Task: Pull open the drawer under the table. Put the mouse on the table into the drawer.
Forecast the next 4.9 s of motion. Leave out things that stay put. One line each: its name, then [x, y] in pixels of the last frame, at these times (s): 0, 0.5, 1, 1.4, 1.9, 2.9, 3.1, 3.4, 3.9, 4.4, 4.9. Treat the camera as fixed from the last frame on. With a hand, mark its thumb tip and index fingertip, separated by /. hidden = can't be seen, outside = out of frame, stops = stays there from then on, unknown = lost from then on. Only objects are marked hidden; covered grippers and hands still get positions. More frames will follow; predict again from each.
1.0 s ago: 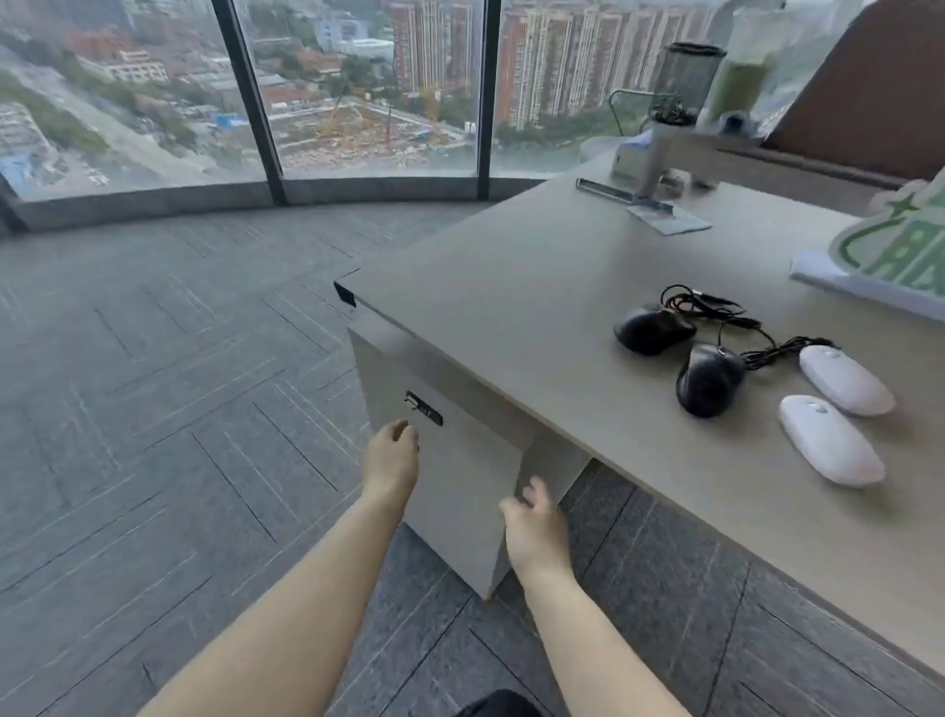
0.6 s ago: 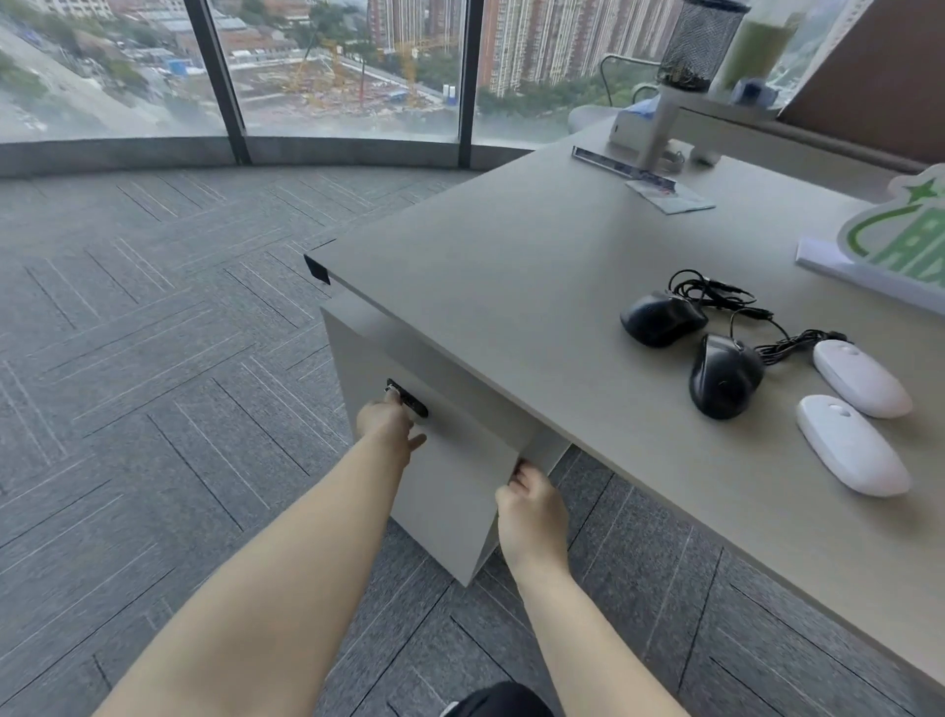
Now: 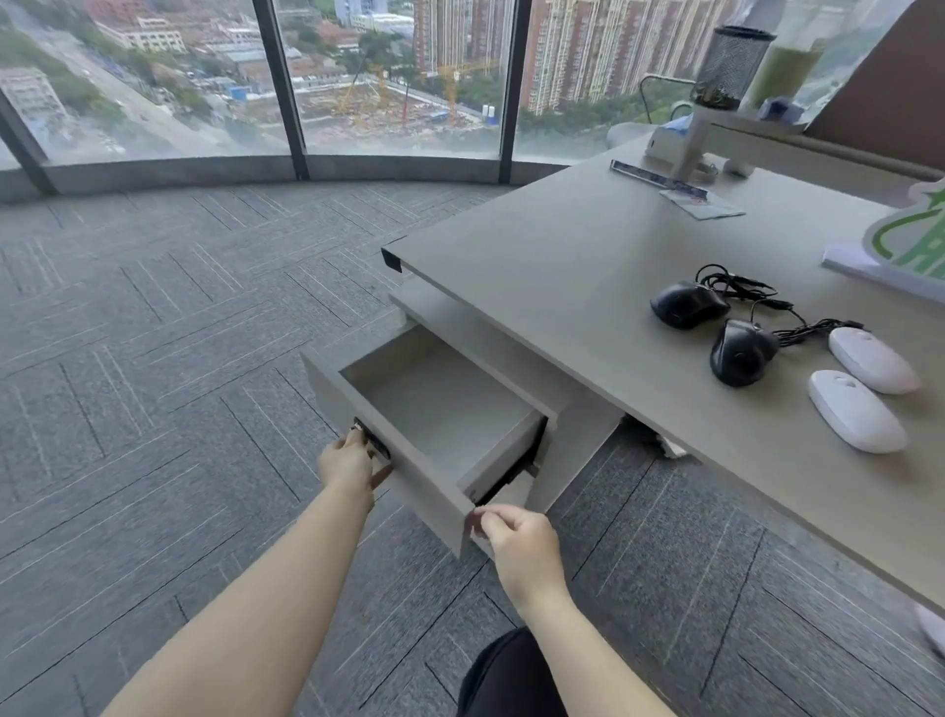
grey desk drawer: [428, 421] [368, 479] [374, 451] stops
black wired mouse: [741, 352] [741, 352] [741, 352] [758, 348] [847, 211] [376, 448] [382, 448] [379, 455] [373, 467] stops
black wired mouse: [688, 305] [688, 305] [688, 305] [688, 305] [688, 305] [688, 305] [688, 305] [688, 305] [709, 305] [693, 318] [393, 318]
white wireless mouse: [856, 409] [856, 409] [856, 409] [846, 400] [921, 323] [558, 428] [507, 442] [441, 462] stops
white wireless mouse: [873, 359] [873, 359] [873, 359] [873, 359] [873, 359] [873, 359] [873, 359] [873, 359] [875, 345] [822, 357] [480, 375]
left hand: [362, 433]/[366, 434] [227, 526]/[242, 520] [423, 398]/[435, 376] [790, 373]/[762, 324] [884, 232]/[859, 180] [389, 459]/[371, 432] [396, 460]/[370, 434] [420, 340]/[424, 326] [726, 327]/[710, 278] [714, 329]/[685, 293] [407, 333]/[381, 291]
right hand: [487, 521]/[467, 519] [346, 656]/[334, 677] [604, 453]/[580, 436] [809, 415]/[832, 371] [926, 342]/[926, 293] [436, 460]/[445, 426] [441, 475]/[442, 433] [473, 360]/[464, 344] [827, 360]/[853, 314] [823, 367]/[829, 334] [461, 381]/[477, 340]

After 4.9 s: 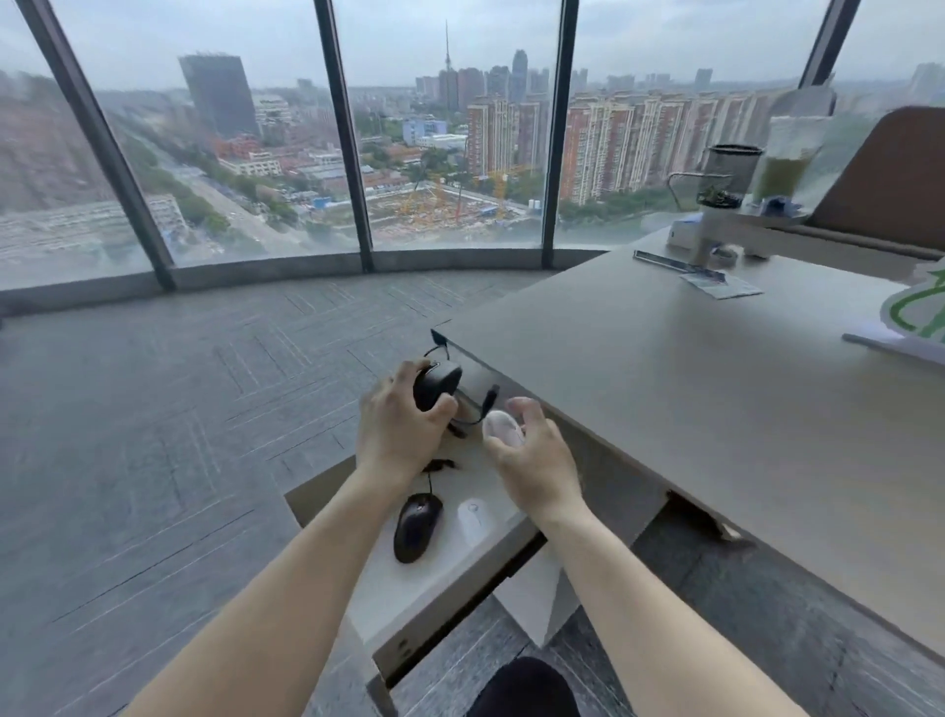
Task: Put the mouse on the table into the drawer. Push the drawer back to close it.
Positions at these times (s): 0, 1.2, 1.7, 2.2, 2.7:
grey desk drawer: [413, 532] [413, 532] [412, 530] [446, 495] [489, 453]
black wired mouse: [436, 384] [364, 557] stops
white wireless mouse: [503, 430] hidden [435, 566] [435, 566] hidden
left hand: [446, 395]/[427, 363] [345, 474]/[344, 464] [301, 584]/[327, 571] [381, 517]/[403, 517] [470, 453]/[485, 461]
right hand: [488, 434]/[503, 402] [412, 533]/[416, 551] [332, 691]/[370, 607] [441, 596]/[499, 526] [531, 511]/[596, 500]

